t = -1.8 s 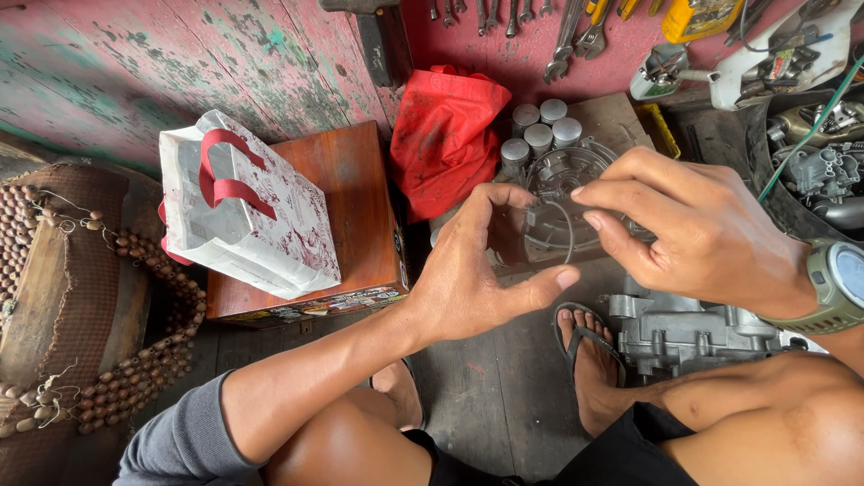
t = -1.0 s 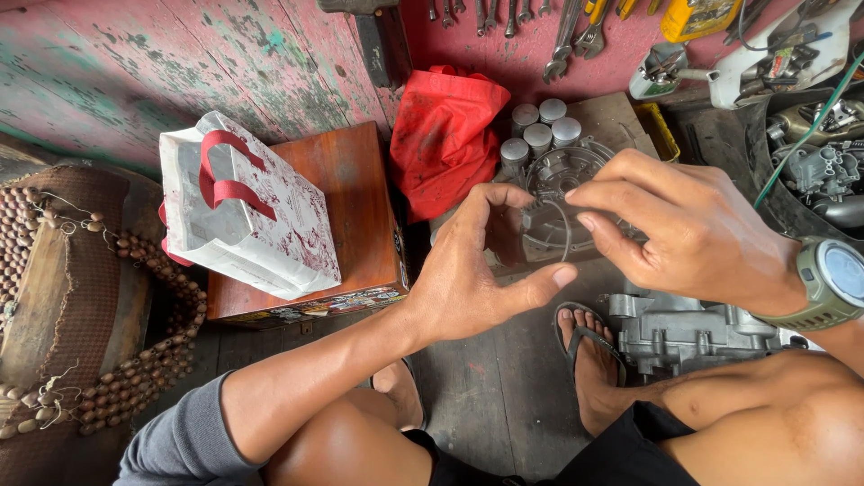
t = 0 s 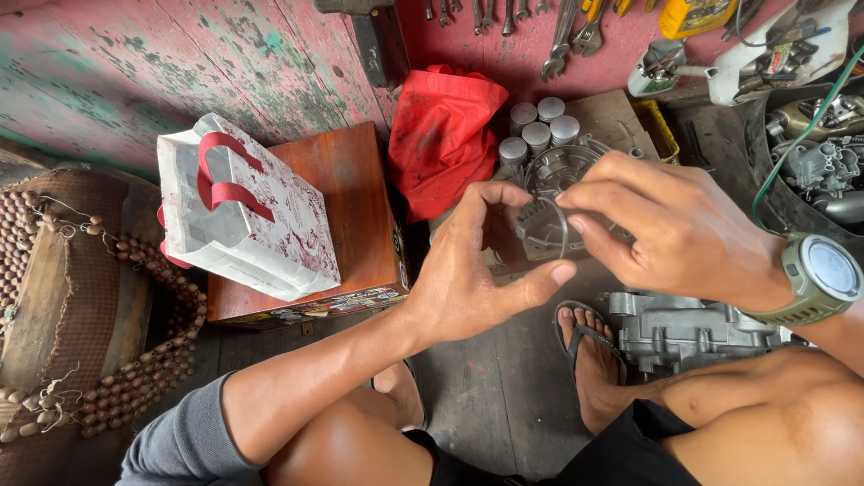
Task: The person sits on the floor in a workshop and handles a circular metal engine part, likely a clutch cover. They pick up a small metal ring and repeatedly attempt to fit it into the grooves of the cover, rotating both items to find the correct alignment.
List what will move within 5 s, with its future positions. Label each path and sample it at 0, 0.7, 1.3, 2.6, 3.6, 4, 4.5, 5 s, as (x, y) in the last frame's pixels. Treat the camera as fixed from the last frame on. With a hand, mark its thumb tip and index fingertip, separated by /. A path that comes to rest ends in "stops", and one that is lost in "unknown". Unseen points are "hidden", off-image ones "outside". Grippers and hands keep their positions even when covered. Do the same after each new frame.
right hand: (572, 213)/(566, 199) (568, 215)/(562, 195) (572, 210)/(567, 192) (561, 219)/(563, 201) (559, 219)/(556, 197) (563, 202)/(565, 186) (559, 218)/(556, 197) (567, 197)/(566, 179)

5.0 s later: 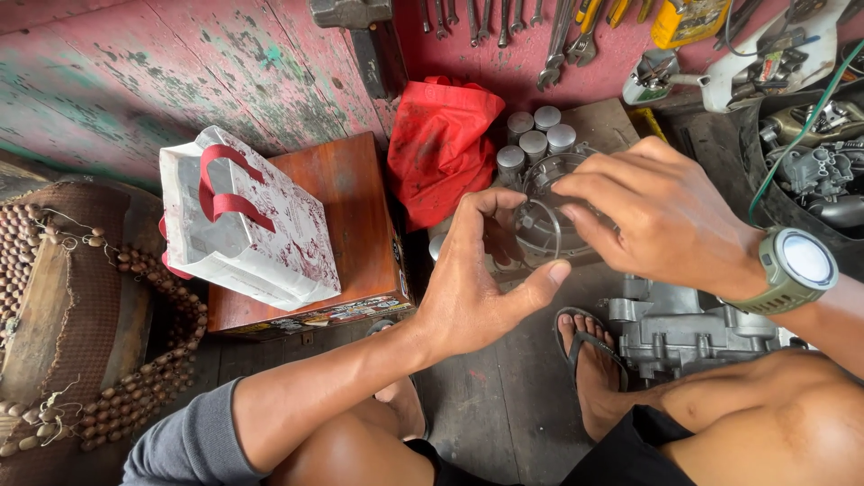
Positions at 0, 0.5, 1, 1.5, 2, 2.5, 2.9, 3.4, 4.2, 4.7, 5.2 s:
thin metal ring: (537, 231) (536, 230) (537, 233) (540, 234) (538, 232) (540, 228) (536, 225) (535, 224) (531, 214) (536, 217) (545, 219)
left hand: (560, 269)/(519, 207) (558, 266)/(520, 205) (561, 271)/(523, 205) (564, 272)/(527, 208) (561, 267)/(526, 204) (562, 266)/(527, 199) (559, 264)/(529, 191) (556, 261)/(530, 190) (547, 252)/(512, 173) (545, 260)/(508, 173) (547, 261)/(511, 173)
right hand: (562, 207)/(561, 189) (557, 226)/(551, 208) (564, 220)/(559, 205) (563, 224)/(556, 206) (560, 234)/(565, 225) (570, 215)/(563, 206) (560, 224)/(556, 206) (564, 221)/(554, 207) (568, 239)/(542, 231) (575, 236)/(545, 232) (583, 227)/(546, 224)

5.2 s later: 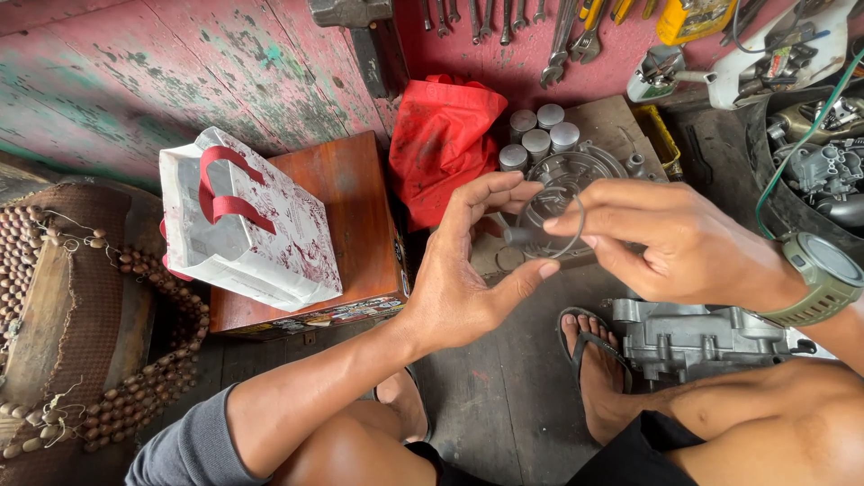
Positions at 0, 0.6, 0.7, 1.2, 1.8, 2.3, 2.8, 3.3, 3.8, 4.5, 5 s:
thin metal ring: (551, 224) (557, 233) (558, 235) (560, 239) (557, 235) (556, 234) (558, 236) (555, 235) (560, 239) (562, 241) (564, 245)
left hand: (553, 267)/(516, 177) (557, 281)/(523, 182) (557, 281)/(525, 187) (556, 285)/(530, 189) (552, 282)/(525, 186) (551, 279)/(525, 186) (553, 285)/(527, 187) (549, 282)/(524, 187) (552, 286)/(530, 190) (555, 289)/(533, 191) (557, 293)/(534, 195)
right hand: (589, 232)/(551, 228) (597, 240)/(557, 237) (598, 225)/(556, 221) (602, 248)/(564, 242) (599, 248)/(569, 235) (599, 242)/(567, 237) (595, 239)/(567, 236) (592, 243)/(566, 237) (597, 239)/(566, 237) (596, 242)/(562, 242) (592, 248)/(560, 242)

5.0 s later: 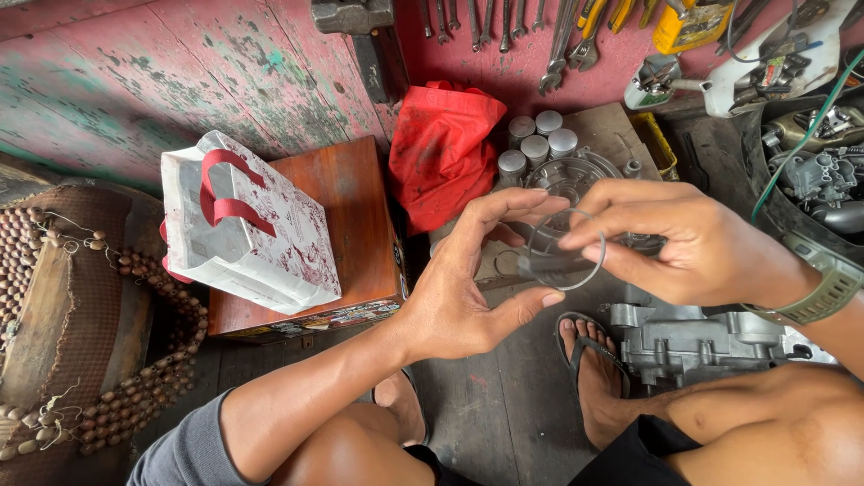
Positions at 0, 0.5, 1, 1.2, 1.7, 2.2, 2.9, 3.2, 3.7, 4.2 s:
right hand: (593, 251)/(562, 246) (594, 258)/(564, 252) (586, 252)/(560, 236) (590, 246)/(560, 229) (592, 258)/(563, 244) (588, 250)/(561, 235) (583, 254)/(562, 238) (585, 255)/(561, 239) (585, 249)/(565, 227) (579, 248)/(560, 228)

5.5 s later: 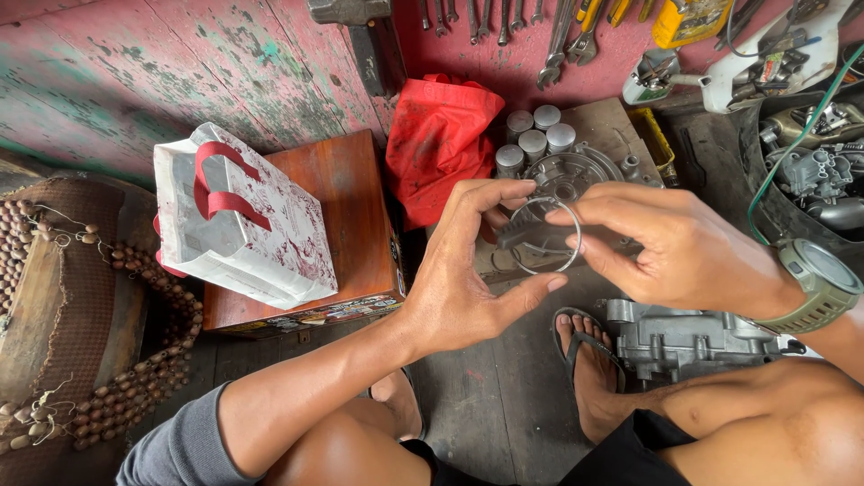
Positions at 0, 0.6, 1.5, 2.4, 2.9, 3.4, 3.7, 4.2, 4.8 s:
left hand: (562, 281)/(528, 188) (560, 279)/(527, 183) (565, 282)/(539, 190) (564, 278)/(533, 188) (550, 274)/(530, 176) (555, 271)/(532, 183) (541, 271)/(536, 182) (559, 274)/(529, 187) (561, 275)/(515, 198)
right hand: (575, 243)/(553, 218) (575, 247)/(547, 220) (571, 254)/(543, 226) (573, 241)/(554, 185) (579, 232)/(560, 188) (580, 229)/(559, 188) (582, 225)/(561, 186) (576, 239)/(561, 170) (576, 245)/(556, 179)

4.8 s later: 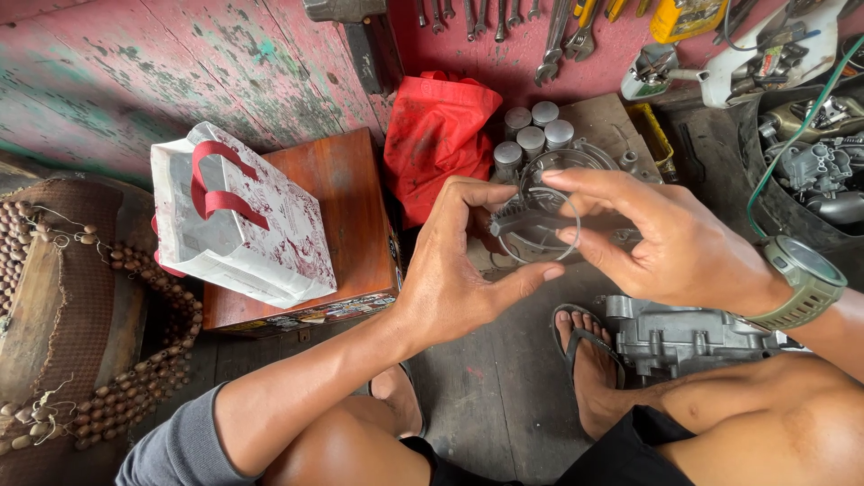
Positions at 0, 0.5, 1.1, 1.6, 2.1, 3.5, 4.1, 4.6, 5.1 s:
thin metal ring: (540, 225) (535, 226) (534, 227) (533, 223) (541, 214) (539, 208) stops
left hand: (557, 273)/(510, 196) (554, 271)/(502, 197) (555, 271)/(497, 204) (556, 269)/(495, 200) (550, 263)/(508, 188) (550, 254)/(516, 165) (550, 259)/(515, 162) (548, 253)/(510, 170) (549, 255)/(516, 170)
right hand: (573, 242)/(552, 176) (576, 228)/(562, 166) (572, 229)/(558, 174) (579, 220)/(561, 171) (580, 214)/(561, 173) (579, 227)/(559, 162) (576, 233)/(556, 162) (575, 234)/(557, 162) (574, 246)/(557, 154)

